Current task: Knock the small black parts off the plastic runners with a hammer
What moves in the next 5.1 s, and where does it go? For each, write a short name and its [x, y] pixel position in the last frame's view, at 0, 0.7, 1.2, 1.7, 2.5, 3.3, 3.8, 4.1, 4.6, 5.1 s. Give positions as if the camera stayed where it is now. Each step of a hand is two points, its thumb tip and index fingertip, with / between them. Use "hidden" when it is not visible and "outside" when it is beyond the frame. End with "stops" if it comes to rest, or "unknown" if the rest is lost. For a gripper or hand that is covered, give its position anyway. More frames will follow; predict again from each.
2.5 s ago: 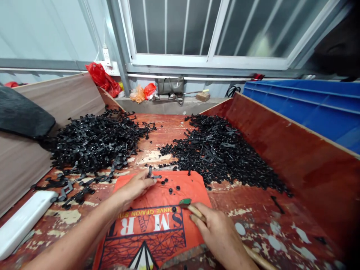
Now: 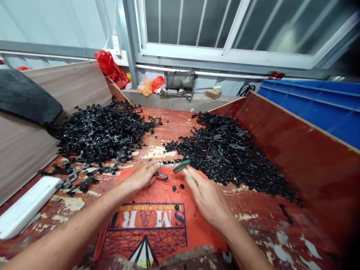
wooden-handled hammer with green head: [205, 194] [229, 224] [229, 223] [229, 224] [216, 209] [215, 207] [214, 236] [213, 235] [230, 249] [230, 248]
black plastic runner pieces: [160, 175] [171, 189] [172, 190] [172, 189] [171, 189] [181, 187] [182, 186] [179, 192] [172, 189] [179, 190]
left hand: [163, 165]/[157, 176] [171, 183]/[165, 197] [171, 184]/[164, 195] [172, 184]/[164, 195] [172, 184]/[167, 196] [176, 177]/[167, 164] [188, 182]/[188, 191] [187, 174]/[182, 183] [181, 179]/[175, 178] [181, 179]/[177, 182]
right hand: [187, 178]/[181, 168] [203, 200]/[197, 195] [204, 198]/[197, 193] [204, 198]/[197, 194] [192, 192]/[185, 175] [192, 194]/[189, 189] [189, 218]/[182, 218] [193, 219]/[184, 218] [205, 229]/[191, 212] [204, 229]/[192, 214]

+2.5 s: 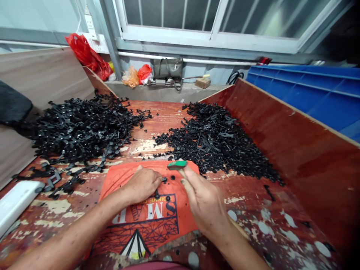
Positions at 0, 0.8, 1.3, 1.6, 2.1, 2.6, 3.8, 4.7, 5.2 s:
wooden-handled hammer with green head: [204, 197] [202, 195] [202, 222] [201, 221] [218, 231] [218, 230] [210, 201] [210, 196] [197, 205]
black plastic runner pieces: [161, 182] [169, 179] [169, 178] [167, 184] [160, 182] [169, 182] [166, 185] [165, 186] [165, 203]
left hand: [161, 177]/[157, 189] [163, 170]/[155, 157] [174, 173]/[176, 182] [174, 166]/[170, 175] [169, 171]/[164, 171] [170, 171]/[167, 175] [170, 174]/[171, 173] [167, 173]/[166, 170] [167, 189]/[164, 177]
right hand: [180, 183]/[174, 167] [179, 185]/[177, 180] [178, 208]/[170, 209] [182, 209]/[173, 209] [195, 216]/[182, 202] [194, 216]/[182, 204] [189, 184]/[181, 171] [194, 179]/[186, 167] [174, 197]/[177, 200]

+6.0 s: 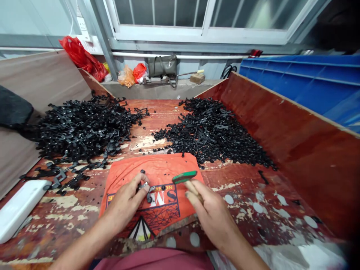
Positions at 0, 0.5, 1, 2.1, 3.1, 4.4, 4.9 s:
wooden-handled hammer with green head: [207, 205] [215, 219] [213, 214] [174, 203] [205, 206] [184, 198] [206, 190]
black plastic runner pieces: [146, 186] [157, 189] [157, 190] [102, 195] [141, 184] [143, 187] hidden
left hand: [151, 187]/[151, 188] [161, 182]/[157, 186] [160, 184]/[157, 188] [104, 189]/[100, 187] [145, 175]/[140, 179] [144, 179]/[144, 183] [95, 125]/[83, 111]
right hand: [187, 193]/[180, 188] [191, 199]/[182, 184] [190, 195]/[180, 180] [155, 202]/[154, 203] [183, 189]/[174, 181] [160, 186]/[150, 172] [193, 180]/[191, 182]

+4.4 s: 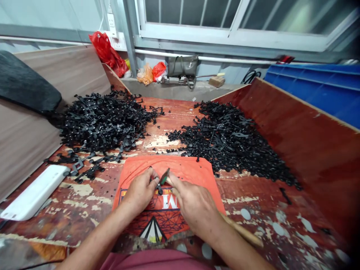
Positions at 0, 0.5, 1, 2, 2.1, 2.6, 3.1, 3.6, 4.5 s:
wooden-handled hammer with green head: [202, 205] [226, 199] [228, 214] [239, 198] [245, 188] [226, 162] [213, 163] [227, 189] [184, 114]
handful of small black plastic parts: hidden hidden hidden hidden hidden [205, 147] [189, 152] [181, 170] [177, 170]
left hand: [159, 178]/[158, 181] [120, 118]/[110, 103] [139, 163]/[138, 152] [170, 143]/[164, 132] [175, 144]/[168, 131] [211, 139]/[209, 141] [194, 136]/[193, 143] [174, 158]/[174, 165] [159, 138]/[165, 136]
right hand: [177, 188]/[168, 172] [212, 186]/[209, 188] [214, 198]/[203, 189] [227, 191]/[218, 179] [232, 181]/[225, 170] [212, 156]/[210, 149] [198, 161]/[192, 149] [213, 186]/[199, 184] [169, 111]/[171, 108]

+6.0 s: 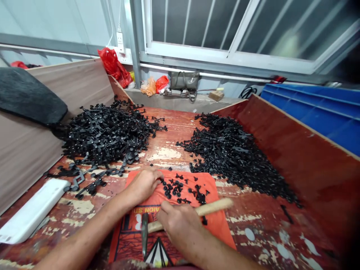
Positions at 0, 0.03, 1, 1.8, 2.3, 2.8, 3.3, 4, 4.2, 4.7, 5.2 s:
wooden-handled hammer with green head: [186, 216] [187, 215] [199, 215] [196, 204] [195, 194] [213, 221] [212, 221] [207, 198] [215, 201] [210, 201] [212, 194]
left hand: [159, 179]/[162, 180] [160, 179]/[163, 181] [156, 188]/[152, 191] [161, 192]/[161, 192] [157, 180]/[158, 184] [158, 208]/[158, 213] [171, 199]/[171, 203] [162, 183]/[162, 187] [164, 182]/[162, 185] [166, 177]/[166, 181] [168, 179]/[167, 182]
right hand: [166, 221]/[164, 223] [167, 219]/[164, 220] [181, 216]/[172, 211] [176, 205]/[174, 206] [178, 192]/[172, 191] [191, 217]/[185, 219] [186, 219]/[184, 225] [186, 197]/[182, 198] [192, 195]/[187, 194] [191, 204]/[182, 201] [190, 192]/[187, 194]

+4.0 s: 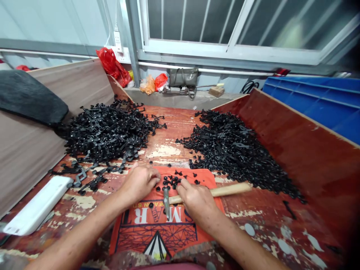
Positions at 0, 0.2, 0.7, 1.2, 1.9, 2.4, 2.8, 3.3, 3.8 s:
wooden-handled hammer with green head: [205, 194] [213, 196] [207, 196] [210, 189] [205, 180] [201, 181] [207, 187] [217, 192] [222, 203]
left hand: [161, 179]/[160, 183] [162, 178]/[161, 181] [164, 174]/[164, 178] [166, 176]/[165, 178] [164, 171]/[169, 174] [161, 170]/[164, 174] [158, 172]/[155, 178] [170, 190]/[166, 195] [182, 184]/[183, 188]
right hand: [184, 192]/[181, 193] [190, 191]/[185, 190] [189, 199]/[180, 197] [188, 188]/[185, 189] [184, 175]/[182, 178] [180, 177]/[180, 181] [185, 182]/[184, 186] [192, 183]/[195, 191] [200, 200]/[194, 201]

